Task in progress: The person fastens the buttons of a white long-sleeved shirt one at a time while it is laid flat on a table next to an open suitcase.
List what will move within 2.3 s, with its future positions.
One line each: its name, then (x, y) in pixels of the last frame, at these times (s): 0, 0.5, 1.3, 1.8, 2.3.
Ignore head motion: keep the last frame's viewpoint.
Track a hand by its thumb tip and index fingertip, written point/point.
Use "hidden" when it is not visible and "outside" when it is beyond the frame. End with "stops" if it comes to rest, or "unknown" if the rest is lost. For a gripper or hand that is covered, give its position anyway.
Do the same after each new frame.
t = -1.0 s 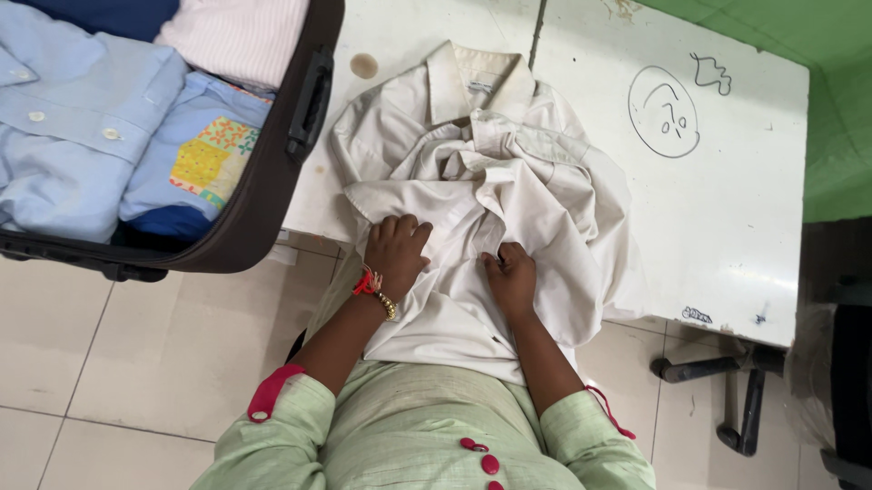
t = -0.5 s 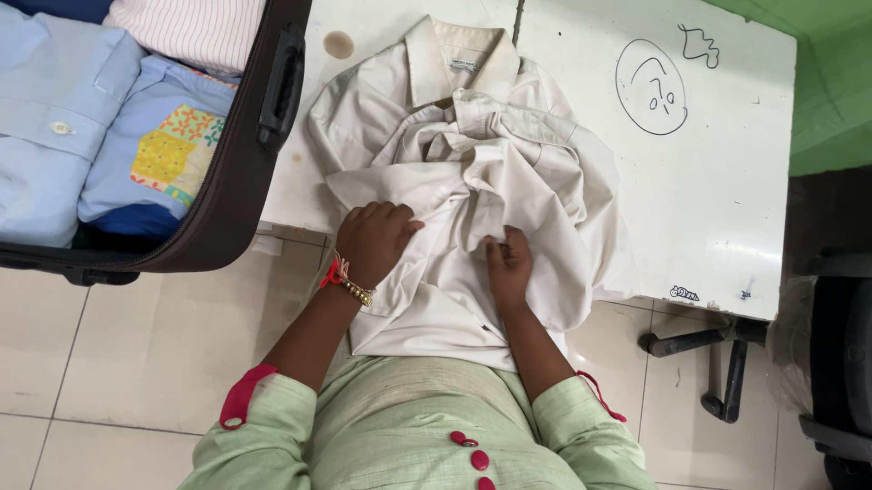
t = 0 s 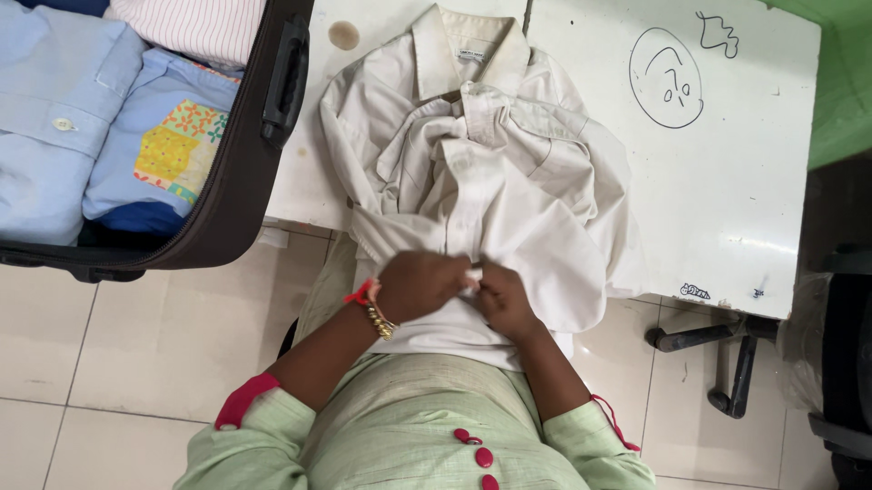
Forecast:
left hand: (474, 284)/(464, 274) (365, 214)/(349, 194) (385, 229)/(394, 219) (367, 180)/(375, 159) (263, 85)/(272, 78)
right hand: (477, 282)/(468, 277) (544, 253)/(549, 250) (593, 264)/(594, 258) (557, 295)/(556, 289) (601, 326)/(605, 326)

